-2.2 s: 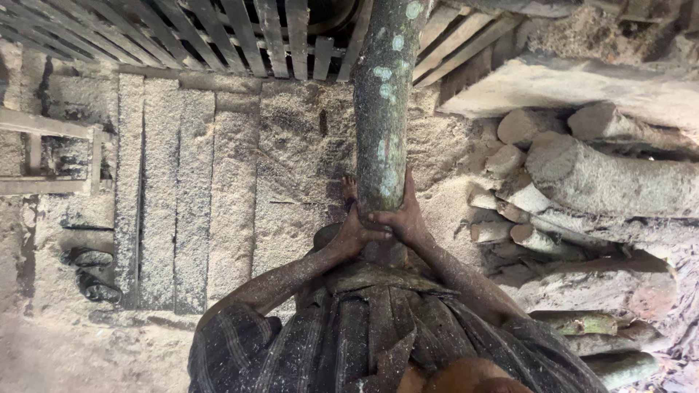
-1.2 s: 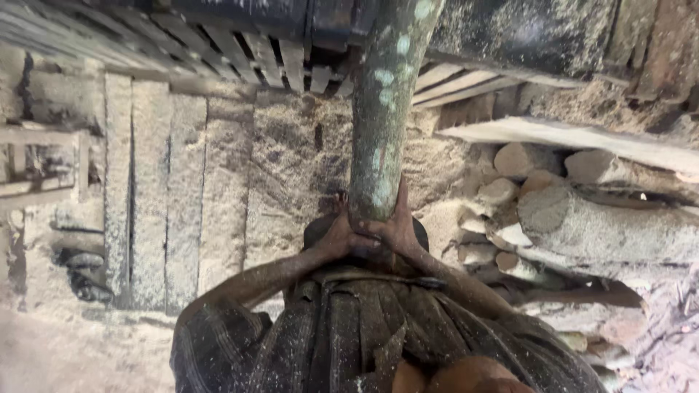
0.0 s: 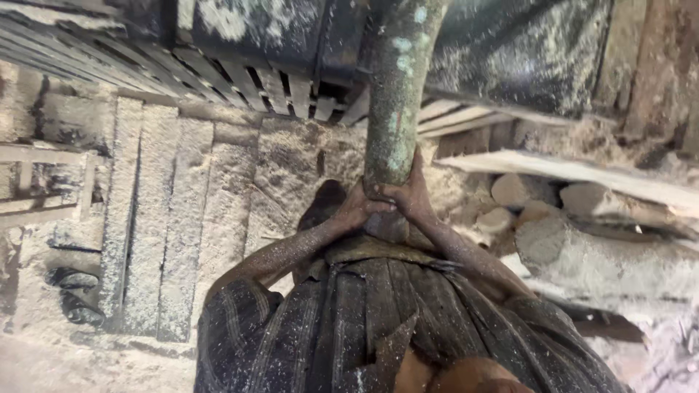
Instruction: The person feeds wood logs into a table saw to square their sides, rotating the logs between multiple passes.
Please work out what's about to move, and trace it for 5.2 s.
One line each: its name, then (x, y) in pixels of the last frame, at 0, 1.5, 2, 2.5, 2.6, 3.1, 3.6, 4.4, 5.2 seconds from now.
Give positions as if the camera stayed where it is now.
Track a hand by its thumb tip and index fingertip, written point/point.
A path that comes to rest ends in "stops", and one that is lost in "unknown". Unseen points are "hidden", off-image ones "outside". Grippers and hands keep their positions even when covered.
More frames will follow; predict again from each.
log with pale lichen spots and orange scars: (398, 93) outside outside outside outside (505, 109) (408, 177) (373, 218) (383, 197)
left hand: (394, 210)/(387, 181) (414, 96)/(401, 83) (431, 18)/(423, 23) (422, 101)/(404, 79) (422, 107)/(406, 86) (449, 140)/(434, 126) (377, 232)/(380, 219) (360, 310)/(360, 291) (368, 300)/(366, 279)
right hand: (378, 188)/(420, 146) (414, 77)/(442, 37) outside (494, 42)/(494, 29) (504, 60)/(507, 49) (497, 136)/(518, 108) (380, 216)/(409, 187) (357, 297)/(384, 256) (365, 291)/(395, 246)

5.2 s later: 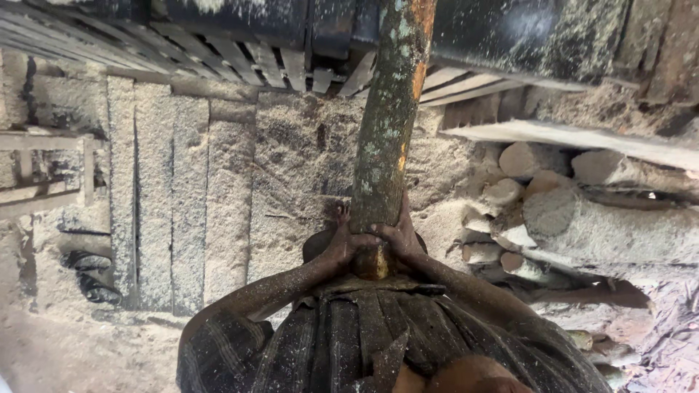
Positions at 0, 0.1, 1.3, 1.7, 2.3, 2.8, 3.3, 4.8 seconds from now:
log with pale lichen spots and orange scars: (390, 126) (391, 114) (420, 20) outside outside (542, 21) (478, 106) (388, 130)
long flat black guide strip: (309, 27) (309, 27) (309, 27) (309, 27) (309, 27) outside hidden (297, 28)
left hand: (377, 240)/(374, 221) (378, 232)/(376, 214) (413, 110)/(393, 73) (434, 3)/outside (324, 93)/(306, 96) outside unknown
right hand: (375, 230)/(403, 186) (375, 221)/(404, 175) (409, 85)/(434, 57) outside (471, 27)/(485, 4) (552, 35)/(592, 12) (471, 76)/(512, 42) (359, 179)/(409, 141)

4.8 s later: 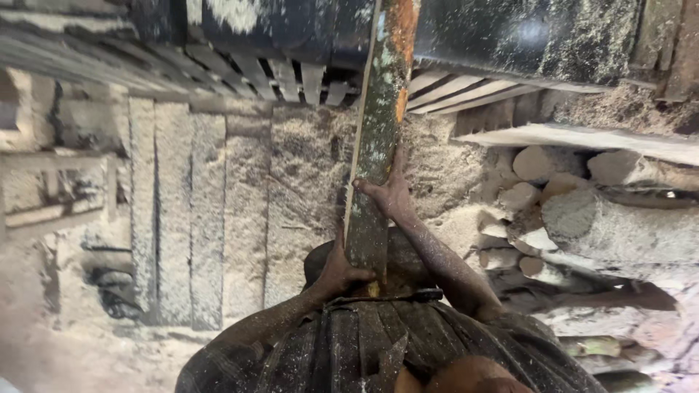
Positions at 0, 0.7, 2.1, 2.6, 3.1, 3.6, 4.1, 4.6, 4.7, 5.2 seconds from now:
log with pale lichen spots and orange scars: (379, 131) (370, 122) (380, 29) (318, 32) (318, 32) hidden hidden hidden hidden hidden
slender green mottled log: hidden hidden hidden outside (490, 50) (441, 114) (423, 187) (420, 179) (413, 181) (398, 172)
left hand: (376, 274)/(349, 217) (365, 241)/(348, 193) (370, 117)/(339, 56) (410, 126)/(383, 84) (459, 98)/(445, 70) (399, 167)/(419, 161) (414, 274)/(393, 226) (404, 266)/(388, 223) (404, 266)/(382, 214) (366, 229)/(391, 230)
right hand: (357, 182)/(407, 143) (346, 157)/(386, 108) (382, 135)/(373, 115) (446, 123)/(488, 100) (461, 97)/(497, 81) (412, 200)/(448, 149) (420, 234)/(414, 214) (397, 251)/(420, 208) (391, 244)/(420, 204) (378, 245)/(420, 202)

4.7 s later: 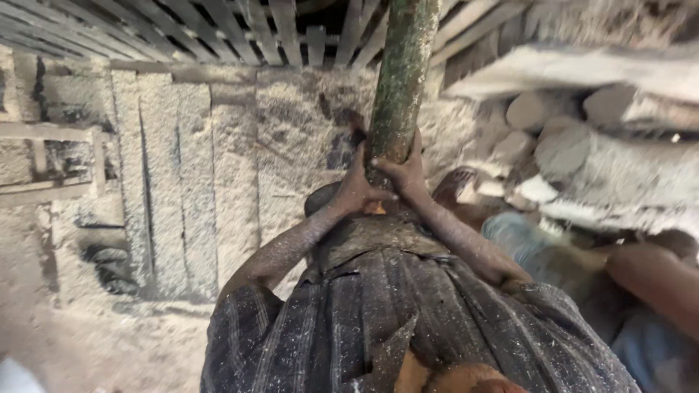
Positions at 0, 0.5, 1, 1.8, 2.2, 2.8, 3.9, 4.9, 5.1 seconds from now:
slender green mottled log: (400, 93) (381, 80) (386, 23) outside outside outside hidden (380, 30) (380, 30)
left hand: (396, 191)/(369, 137) (351, 150)/(381, 156) (375, 167)/(365, 133) (381, 38)/(368, 24) outside outside (470, 144)/(474, 88) (497, 188)/(503, 177) (509, 184)/(516, 156)
right hand: (378, 162)/(410, 123) (363, 162)/(409, 115) (361, 128)/(410, 71) outside outside outside outside (540, 314)/(549, 314) (547, 232)/(559, 225)

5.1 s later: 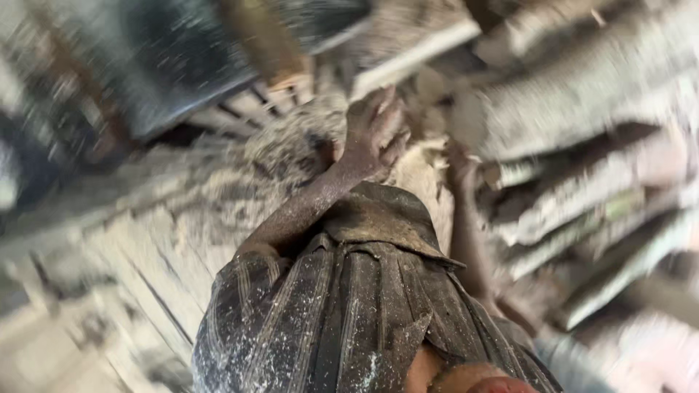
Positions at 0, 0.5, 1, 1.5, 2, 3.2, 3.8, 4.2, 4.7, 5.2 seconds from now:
slender green mottled log: (262, 38) outside (299, 20) (297, 60) outside outside outside outside outside (280, 65)
long flat black guide strip: outside outside outside outside outside outside (153, 36) (240, 104) (175, 21) (175, 21)
left hand: (407, 130)/(396, 98) (308, 55)/(279, 45) (335, 118)/(338, 115) (350, 167)/(317, 149) (359, 146)/(319, 117) outside (210, 72)/(143, 69) (315, 228)/(289, 209) (111, 90)/(130, 111) (357, 184)/(322, 163)
right hand: (483, 158)/(495, 144) outside (347, 155)/(357, 83) (353, 199)/(364, 125) (362, 184)/(369, 106) outside (238, 36)/(235, 51) (340, 7)/(333, 17) outside (294, 139)/(305, 62)

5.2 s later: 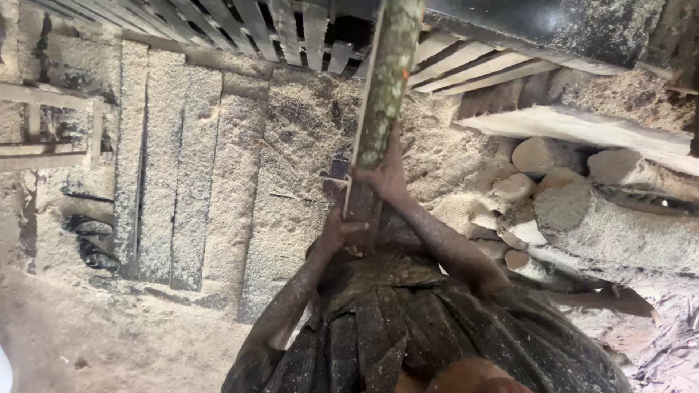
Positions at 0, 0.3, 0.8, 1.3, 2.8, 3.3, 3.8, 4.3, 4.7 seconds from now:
slender green mottled log: (384, 109) (387, 99) (418, 39) (398, 4) hidden hidden hidden hidden hidden
thick dark log with orange knots: outside outside outside outside outside outside (640, 18) (550, 33) (495, 90)
left hand: (371, 223)/(356, 185) (389, 220)/(354, 172) (395, 198)/(363, 149) (377, 123)/(355, 78) (272, 25)/(274, 31) outside outside (483, 36)/(456, 1) (422, 137)/(428, 124)
right hand: (353, 164)/(402, 113) (356, 140)/(409, 85) (381, 133)/(431, 76) (378, 133)/(402, 58) outside (498, 116)/(510, 94) (543, 85)/(611, 77) (505, 44)/(527, 41) (444, 155)/(495, 124)

